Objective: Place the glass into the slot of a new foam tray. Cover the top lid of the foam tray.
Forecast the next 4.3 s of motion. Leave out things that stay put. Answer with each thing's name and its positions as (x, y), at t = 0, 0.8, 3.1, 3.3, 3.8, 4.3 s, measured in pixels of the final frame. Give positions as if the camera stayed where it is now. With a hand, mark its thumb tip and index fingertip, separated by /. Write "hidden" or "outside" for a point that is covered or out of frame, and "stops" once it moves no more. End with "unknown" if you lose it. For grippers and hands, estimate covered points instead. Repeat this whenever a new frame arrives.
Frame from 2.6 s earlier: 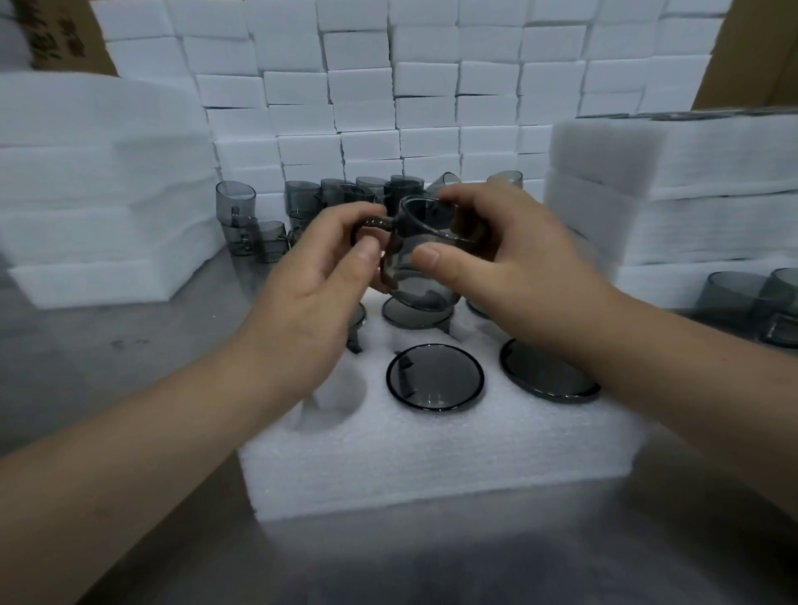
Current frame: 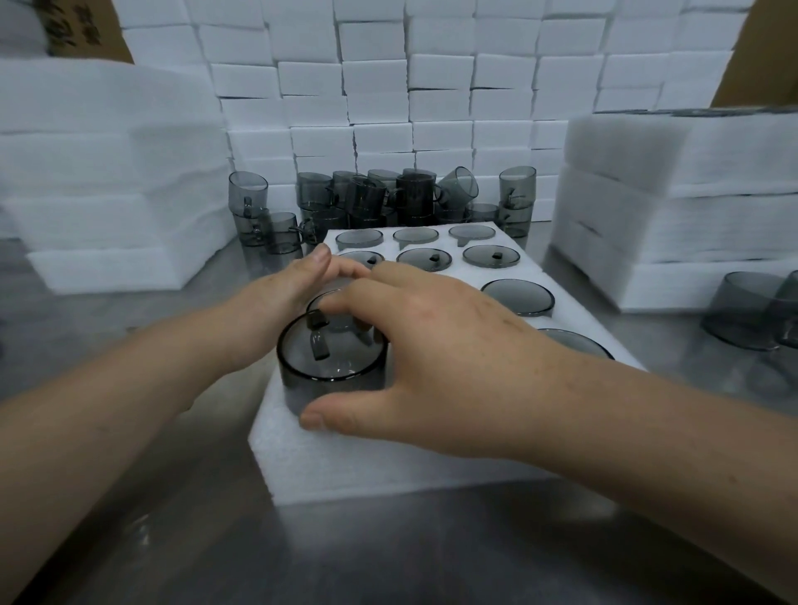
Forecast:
smoky gray glass mug: (332, 362) (325, 380) (313, 181) (334, 197) (342, 207) (340, 211)
white six-slot foam tray: (449, 393) (449, 393) (422, 196) (413, 212) (418, 226) (419, 226)
left hand: (336, 260)/(378, 273) (330, 251)/(377, 269) (234, 105)/(332, 166) (281, 134)/(351, 174) (309, 168)/(361, 184) (319, 210)/(348, 225)
right hand: (275, 425)/(282, 312) (278, 468)/(267, 307) (574, 95)/(536, 135) (522, 116)/(491, 149) (519, 171)/(496, 180) (539, 200)/(530, 212)

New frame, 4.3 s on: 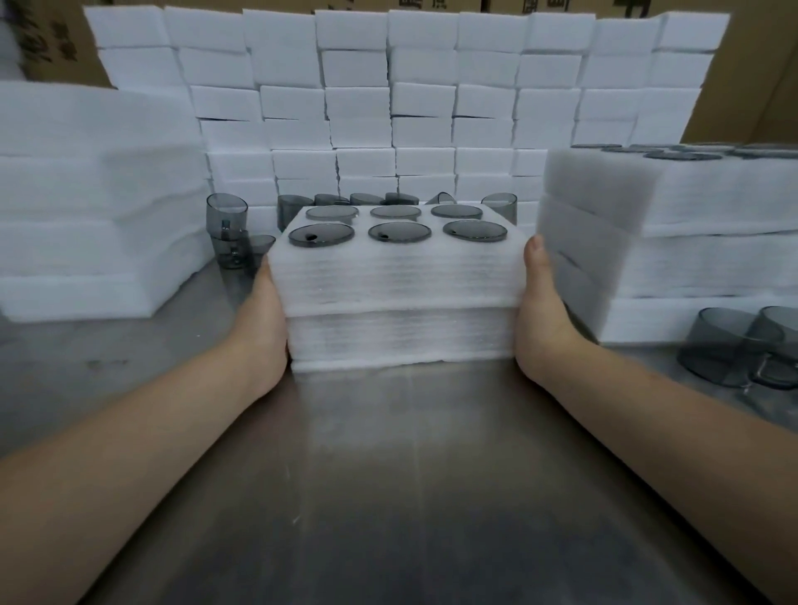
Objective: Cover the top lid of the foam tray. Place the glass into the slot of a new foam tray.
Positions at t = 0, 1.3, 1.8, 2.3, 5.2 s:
white six-slot foam tray: (97, 117) (97, 117) (283, 265) (470, 413) (442, 431)
smoky gray glass mug: (259, 252) (259, 252) (259, 252) (259, 252) (233, 235)

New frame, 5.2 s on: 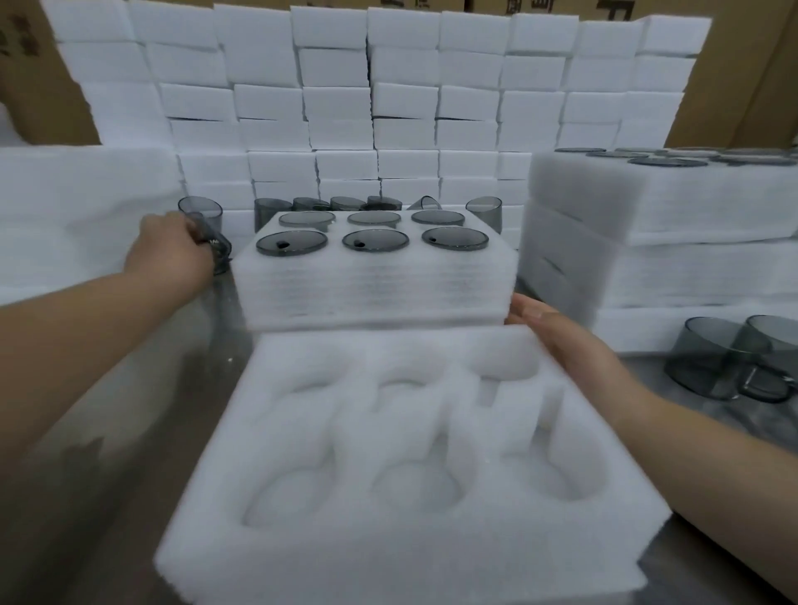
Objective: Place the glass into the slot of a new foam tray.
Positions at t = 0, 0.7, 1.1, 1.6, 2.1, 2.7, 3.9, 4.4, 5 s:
smoky gray glass mug: (206, 241) (336, 299) (309, 324) (313, 324) (321, 302) (407, 264) (378, 292) (370, 286) (361, 282)
left hand: (214, 248)/(204, 244) (333, 302)/(319, 299) (304, 325)/(311, 320) (293, 341)/(302, 337) (286, 327)/(304, 304) (396, 271)/(404, 244) (344, 264)/(358, 256) (328, 248)/(347, 262) (303, 230)/(336, 274)
right hand: (501, 318)/(473, 296) (496, 312)/(469, 295) (498, 310)/(469, 294) (502, 336)/(470, 303) (510, 350)/(469, 304) (429, 242)/(422, 257) (395, 287)/(378, 304) (402, 301)/(373, 271) (377, 298)/(362, 261)

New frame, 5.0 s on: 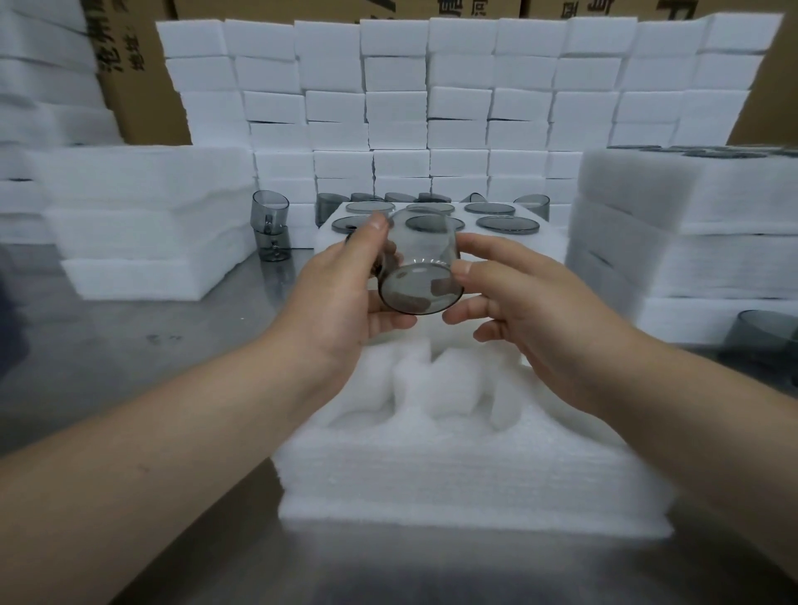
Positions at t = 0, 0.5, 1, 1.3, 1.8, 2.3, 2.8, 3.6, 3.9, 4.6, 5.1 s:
smoky gray glass mug: (419, 262) (428, 256) (444, 252) (444, 251) (442, 245) (450, 239) (455, 238) (432, 246) (433, 245) (433, 254) (430, 257)
left hand: (380, 208)/(407, 246) (394, 213)/(424, 231) (452, 271)/(414, 192) (457, 277)/(425, 185) (467, 290)/(437, 184) (466, 290)/(437, 172) (466, 276)/(426, 149) (448, 283)/(415, 200) (428, 279)/(409, 209) (410, 229)/(413, 205) (403, 227)/(447, 224)
right hand: (441, 267)/(427, 238) (454, 248)/(432, 255) (476, 241)/(433, 257) (490, 228)/(440, 264) (488, 225)/(449, 266) (486, 216)/(446, 269) (468, 235)/(467, 237) (464, 254)/(465, 252) (463, 254)/(466, 253) (476, 269)/(453, 245) (465, 251)/(450, 254)

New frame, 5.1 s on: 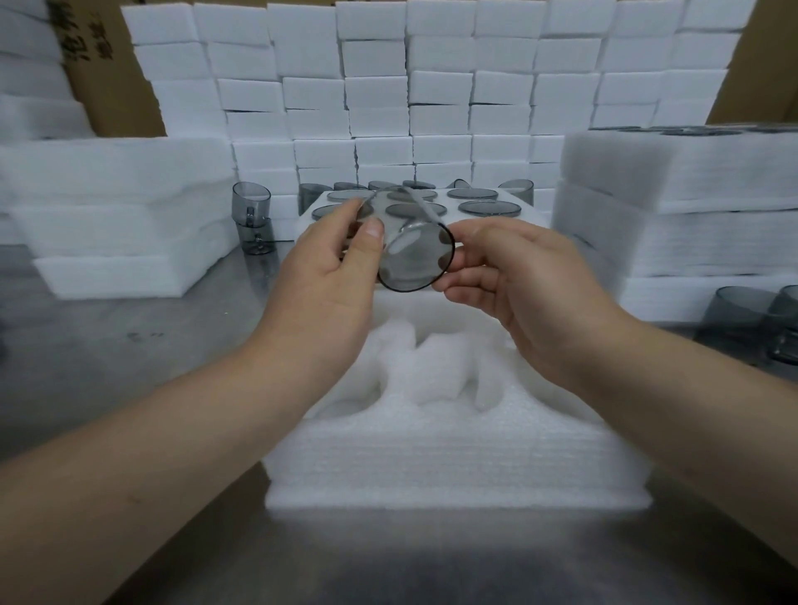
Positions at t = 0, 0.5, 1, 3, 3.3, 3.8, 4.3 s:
smoky gray glass mug: (410, 242) (407, 241) (356, 275) (375, 296) (373, 309) (379, 316) (382, 315)
left hand: (381, 212)/(424, 207) (402, 228)/(394, 236) (386, 273)/(352, 277) (432, 320)/(411, 262) (439, 343)/(396, 278) (421, 374)/(400, 291) (439, 373)/(391, 314)
right hand: (445, 236)/(430, 239) (424, 256)/(424, 222) (415, 268)/(415, 254) (411, 281)/(401, 287) (410, 283)/(402, 288) (408, 283)/(400, 291) (406, 286)/(398, 293)

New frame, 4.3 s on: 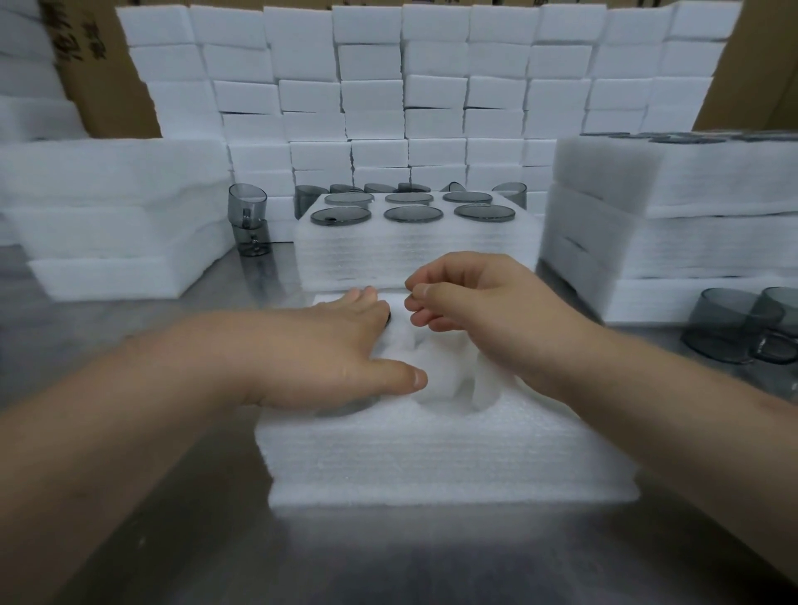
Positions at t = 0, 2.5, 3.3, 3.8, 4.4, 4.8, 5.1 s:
smoky gray glass mug: hidden (370, 174) (427, 204) (410, 242) (431, 230) stops
left hand: (437, 374)/(389, 315) (367, 167)/(361, 177) (422, 146)/(401, 166) (427, 205)/(391, 205) (386, 235)/(393, 208) (424, 251)/(407, 174) (447, 246)/(421, 178)
right hand: (404, 288)/(397, 296) (404, 296)/(393, 307) (455, 248)/(441, 211) (426, 280)/(407, 242) (427, 237)/(402, 250) (435, 223)/(403, 256) (445, 210)/(400, 251)

